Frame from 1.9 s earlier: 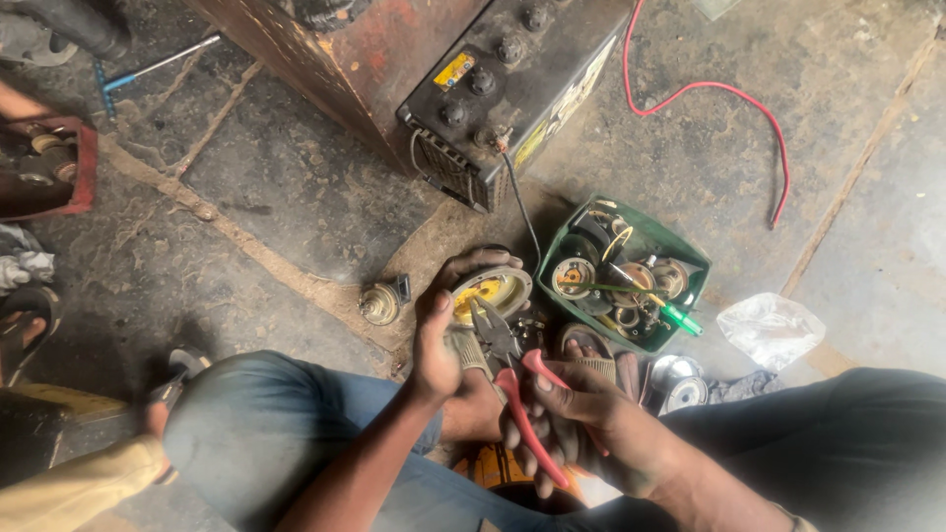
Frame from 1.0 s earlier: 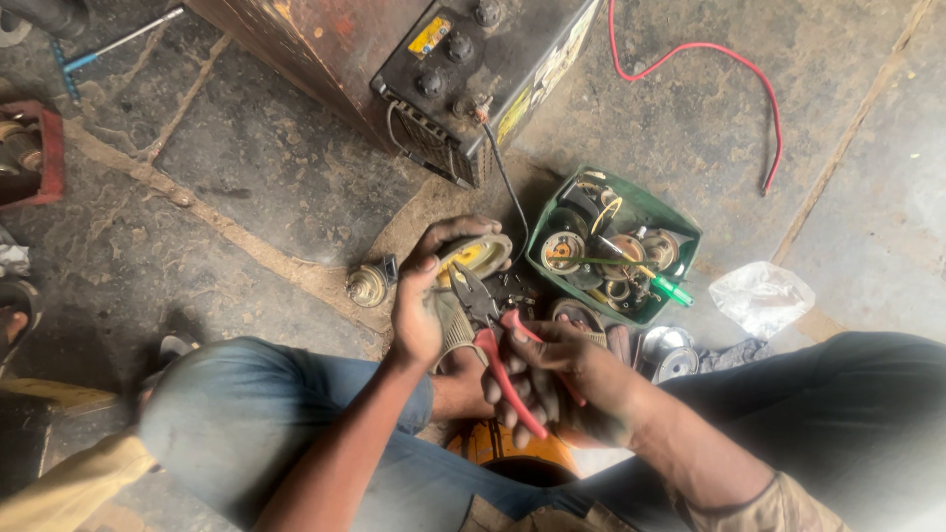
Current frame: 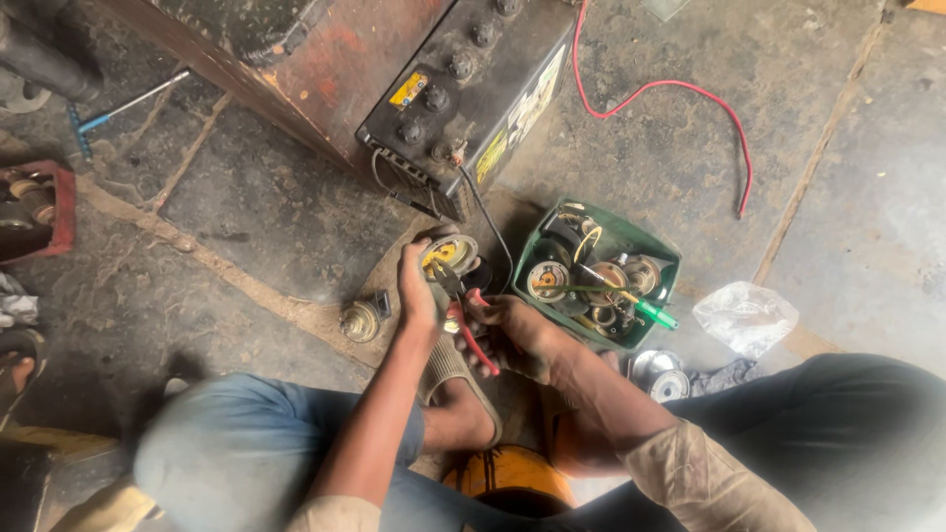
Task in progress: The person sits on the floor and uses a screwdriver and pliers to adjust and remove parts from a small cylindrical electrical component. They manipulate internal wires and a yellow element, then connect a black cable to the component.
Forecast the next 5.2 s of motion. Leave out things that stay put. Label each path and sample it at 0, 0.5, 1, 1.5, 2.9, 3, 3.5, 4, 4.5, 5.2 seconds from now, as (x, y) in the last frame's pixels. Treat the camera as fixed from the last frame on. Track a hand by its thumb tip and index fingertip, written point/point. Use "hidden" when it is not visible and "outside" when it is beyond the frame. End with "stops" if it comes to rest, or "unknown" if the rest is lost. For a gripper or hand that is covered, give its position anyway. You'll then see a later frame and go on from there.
round metal horn housing with yellow insert: (446, 256) (448, 254) (448, 253) (449, 258) (443, 263) (444, 264) (445, 264) (445, 260) (442, 258) (422, 249)
left hand: (419, 240)/(447, 226) (421, 239)/(450, 227) (419, 239)/(451, 227) (421, 240)/(456, 229) (415, 245)/(445, 235) (417, 246)/(446, 238) (415, 245)/(445, 236) (411, 244)/(448, 233) (408, 243)/(446, 231) (384, 236)/(419, 216)
right hand: (473, 294)/(459, 320) (471, 296)/(457, 316) (477, 295)/(458, 320) (479, 304)/(457, 330) (476, 301)/(457, 338) (475, 303)/(457, 338) (471, 316)/(456, 329) (473, 315)/(453, 329) (465, 316)/(455, 337) (469, 345)/(476, 329)

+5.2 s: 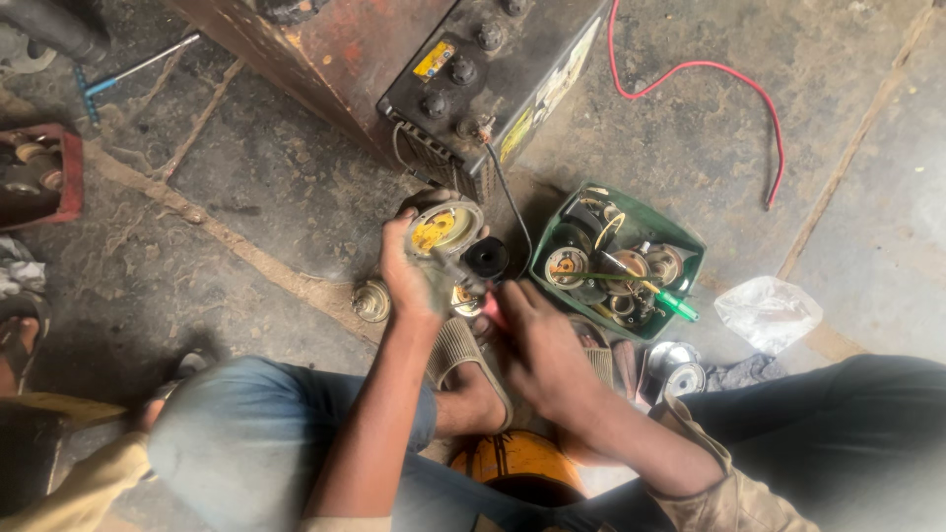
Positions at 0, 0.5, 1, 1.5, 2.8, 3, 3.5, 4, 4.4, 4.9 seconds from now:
round metal horn housing with yellow insert: (443, 229) (462, 231) (473, 232) (473, 230) (471, 233) (474, 234) stops
red-handled pliers: (485, 299) (496, 279) (498, 287) (498, 284) (492, 290) (496, 290) (508, 291) (507, 296) stops
left hand: (405, 215)/(442, 195) (433, 221)/(468, 202) (454, 225)/(479, 208) (450, 223)/(479, 208) (439, 219)/(475, 205) (442, 223)/(480, 207) (451, 227)/(487, 213) (450, 227)/(482, 215) (452, 230)/(488, 218) (441, 216)/(477, 213)
right hand: (491, 330)/(498, 314) (506, 313)/(508, 285) (492, 311)/(500, 307) (497, 305)/(502, 291) (513, 283)/(486, 313) (514, 282)/(501, 319) (526, 280)/(508, 319) (516, 281)/(523, 323) (510, 286)/(505, 317) (512, 297)/(499, 306)

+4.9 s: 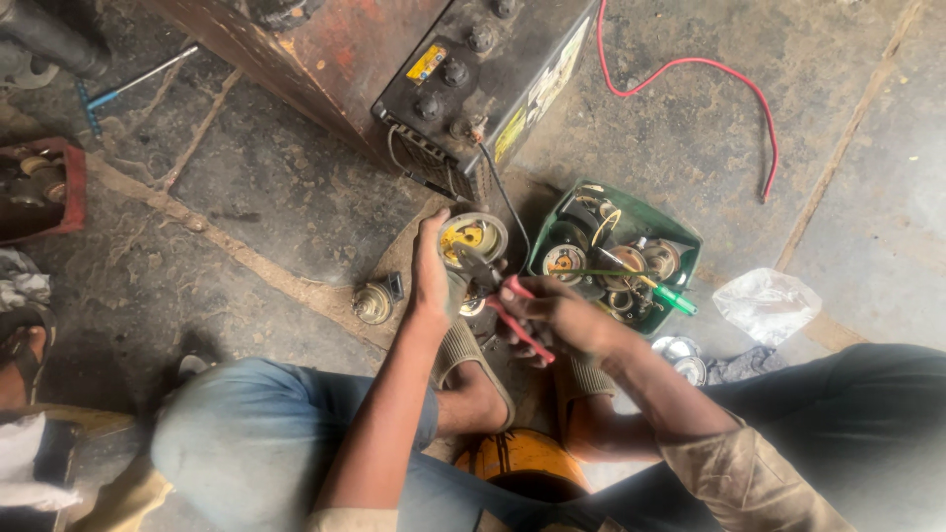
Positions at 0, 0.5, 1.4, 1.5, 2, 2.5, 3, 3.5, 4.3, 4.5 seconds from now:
round metal horn housing with yellow insert: (471, 239) (457, 231) (421, 219) (419, 219) (438, 220) (458, 229) (476, 233) (509, 268) (522, 278) (523, 279)
red-handled pliers: (497, 288) (516, 272) (540, 268) (541, 285) (538, 342) (536, 402) stops
green hacksaw blade: (599, 272) (599, 272) (599, 272) (599, 272) (599, 272) (589, 250) (579, 228) (565, 286) (574, 297) (579, 299)
left hand: (437, 215)/(473, 212) (416, 202)/(461, 193) (379, 191)/(428, 179) (374, 193)/(424, 179) (394, 190)/(446, 182) (428, 202)/(469, 197) (438, 204)/(489, 196) (478, 235)/(510, 231) (506, 238)/(547, 244) (502, 233)/(548, 242)
right hand: (509, 293)/(497, 303) (536, 283)/(539, 275) (545, 292)/(540, 291) (545, 304)/(545, 302) (520, 421)/(530, 421) (593, 280)/(586, 256) (592, 231)/(601, 201) (553, 277)/(552, 266) (540, 287)/(540, 272) (536, 288)/(536, 274)

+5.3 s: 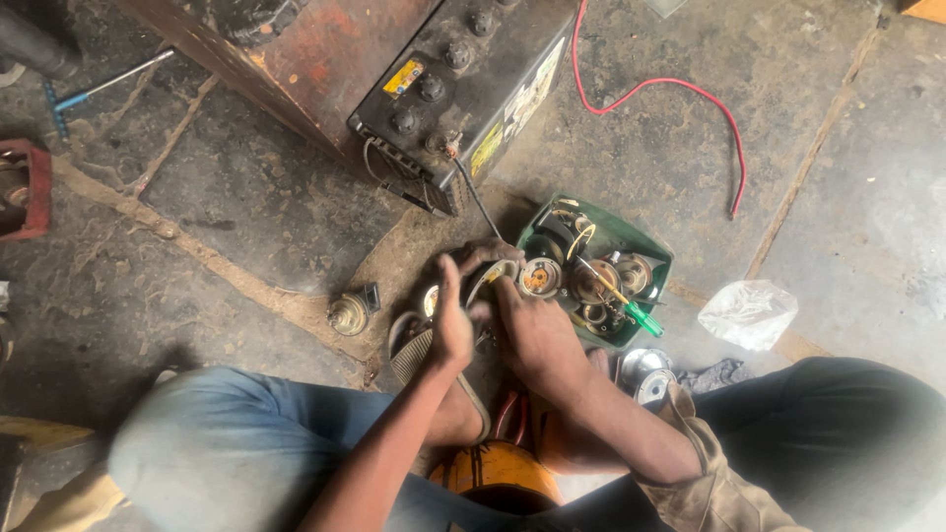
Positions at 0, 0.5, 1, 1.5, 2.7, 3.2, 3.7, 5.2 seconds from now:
left hand: (438, 257)/(503, 255) (434, 264)/(498, 258) (433, 266)/(502, 261) (430, 268)/(498, 254) (449, 275)/(462, 255) (451, 264)/(481, 261) (446, 254)/(489, 248) (455, 268)/(496, 258)
right hand: (496, 320)/(501, 285) (476, 322)/(501, 298) (470, 320)/(493, 306) (467, 320)/(498, 305) (481, 317)/(497, 306) (478, 322)/(505, 303) (514, 328)/(509, 287) (511, 322)/(514, 276)

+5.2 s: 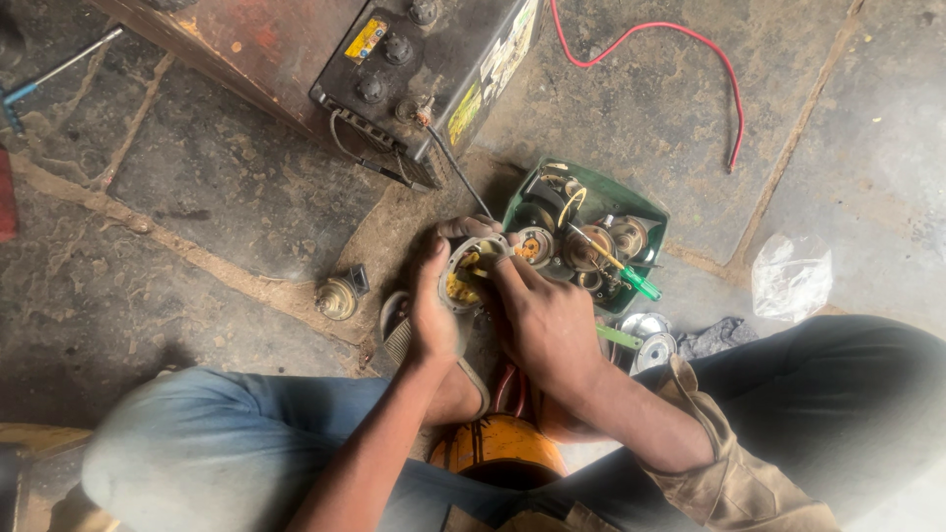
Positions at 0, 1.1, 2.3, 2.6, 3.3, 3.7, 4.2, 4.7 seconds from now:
round metal horn housing with yellow insert: (473, 272) (466, 279) (462, 278) (460, 278) (456, 282) (457, 284) (463, 290) (452, 286)
green hacksaw blade: (557, 309) (537, 319) (530, 324) (517, 322) (516, 323) (521, 324) (526, 325) (532, 326)
left hand: (435, 246)/(479, 232) (431, 261)/(469, 260) (417, 256)/(469, 252) (416, 257)/(466, 251) (413, 260)/(465, 258) (407, 264)/(472, 260) (422, 266)/(496, 273) (408, 255)/(480, 262)
right hand: (499, 298)/(499, 250) (471, 309)/(479, 297) (472, 297)/(481, 293) (468, 298)/(471, 297) (464, 304)/(460, 305) (460, 320)/(464, 318) (469, 325)/(472, 318) (457, 315)/(462, 304)

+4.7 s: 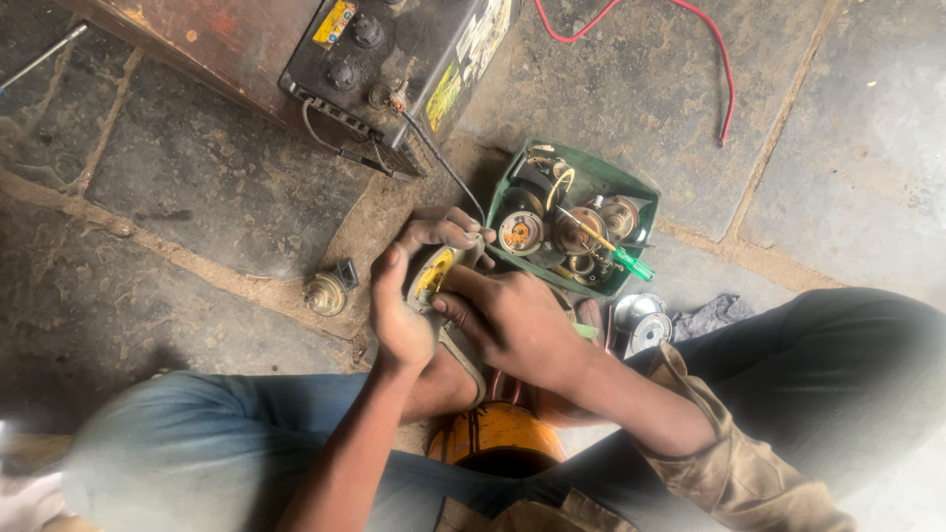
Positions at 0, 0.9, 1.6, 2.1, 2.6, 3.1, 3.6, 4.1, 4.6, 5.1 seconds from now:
round metal horn housing with yellow insert: (432, 278) (433, 275) (434, 257) (427, 261) (444, 273) (381, 238) (422, 258) (434, 266) (435, 271) (438, 273)
green hacksaw blade: (517, 315) (508, 298) (502, 292) (482, 288) (485, 270) (487, 274) (490, 279) (478, 295) stops
left hand: (383, 248)/(461, 252) (399, 256)/(462, 252) (392, 234)/(441, 232) (390, 246)/(445, 231) (429, 265)/(476, 235) (320, 230)/(388, 206) (352, 230)/(423, 219) (381, 247)/(454, 237) (388, 251)/(461, 243) (393, 253)/(464, 242)
right hand: (440, 307)/(445, 296) (434, 299)/(448, 312) (433, 288)/(452, 294) (439, 302)/(444, 282) (454, 275)/(451, 283) (421, 335)/(420, 338) (465, 288)/(471, 271) (453, 292)/(449, 287) (453, 295)/(454, 293) (455, 290)/(459, 303)

